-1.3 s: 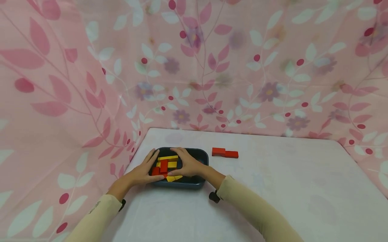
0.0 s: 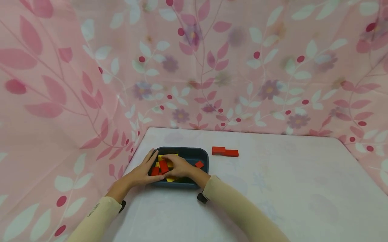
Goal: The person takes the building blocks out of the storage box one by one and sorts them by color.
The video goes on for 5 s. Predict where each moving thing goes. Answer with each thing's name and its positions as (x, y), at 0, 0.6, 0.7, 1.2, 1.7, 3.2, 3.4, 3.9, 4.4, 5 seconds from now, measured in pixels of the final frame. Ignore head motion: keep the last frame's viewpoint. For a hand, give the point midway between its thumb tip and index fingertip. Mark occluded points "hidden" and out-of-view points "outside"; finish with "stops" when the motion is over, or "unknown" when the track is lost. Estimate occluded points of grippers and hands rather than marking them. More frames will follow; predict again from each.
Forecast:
red rectangular block: (164, 166) (164, 165) (164, 165) (164, 164) (164, 164) (171, 153) (177, 152) (183, 154) (191, 154) (204, 151)
right hand: (160, 167) (161, 167) (161, 166) (161, 166) (162, 166) (170, 154) (175, 154) (182, 157) (190, 157) (203, 153)

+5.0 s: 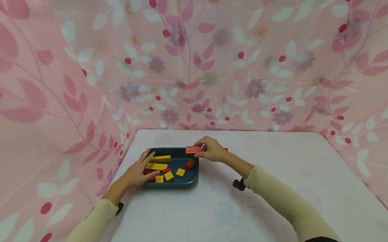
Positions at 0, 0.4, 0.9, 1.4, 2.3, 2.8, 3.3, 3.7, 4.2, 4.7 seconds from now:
red rectangular block: (193, 150) (204, 145) (218, 140) (234, 142) (239, 149) (237, 151) stops
right hand: (192, 153) (204, 148) (219, 144) (233, 145) (239, 151) (237, 153) stops

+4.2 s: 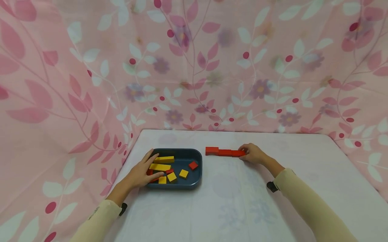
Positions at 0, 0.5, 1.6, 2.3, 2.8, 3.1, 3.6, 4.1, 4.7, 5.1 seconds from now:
right hand: (238, 155) (238, 155) (240, 147) (230, 154) (222, 155) (213, 155) (199, 156) (184, 165) (171, 168) (162, 170)

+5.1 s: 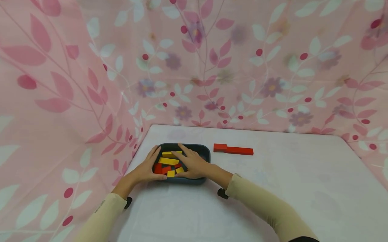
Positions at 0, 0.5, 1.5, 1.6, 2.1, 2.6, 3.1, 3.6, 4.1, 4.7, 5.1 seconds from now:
red rectangular block: (158, 169) (158, 169) (159, 167) (159, 167) (162, 165) (165, 163) (166, 160) (166, 158) (165, 153) (174, 161) (176, 162)
right hand: (172, 165) (165, 166) (155, 168) (156, 168) (157, 164) (159, 165) (159, 161) (160, 162) (161, 156) (169, 163) (171, 165)

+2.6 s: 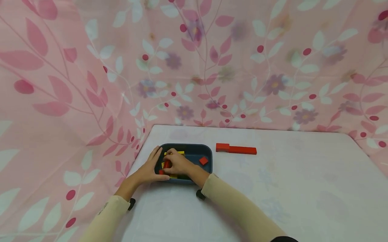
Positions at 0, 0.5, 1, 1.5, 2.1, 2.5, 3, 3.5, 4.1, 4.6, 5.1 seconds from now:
red rectangular block: (167, 163) (168, 161) (168, 159) (166, 153) (175, 161) (177, 163) (175, 164) (178, 165) (188, 161) (206, 157) (221, 155)
right hand: (161, 166) (161, 161) (162, 163) (163, 156) (171, 164) (173, 165) (171, 167) (173, 168) (184, 165) (201, 160) (217, 157)

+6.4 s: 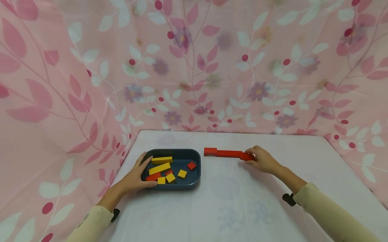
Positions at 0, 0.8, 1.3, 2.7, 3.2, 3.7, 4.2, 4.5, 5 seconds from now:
right hand: (245, 160) (253, 157) (251, 157) (250, 156) (250, 156) (249, 156) (249, 156) (249, 155) (247, 150)

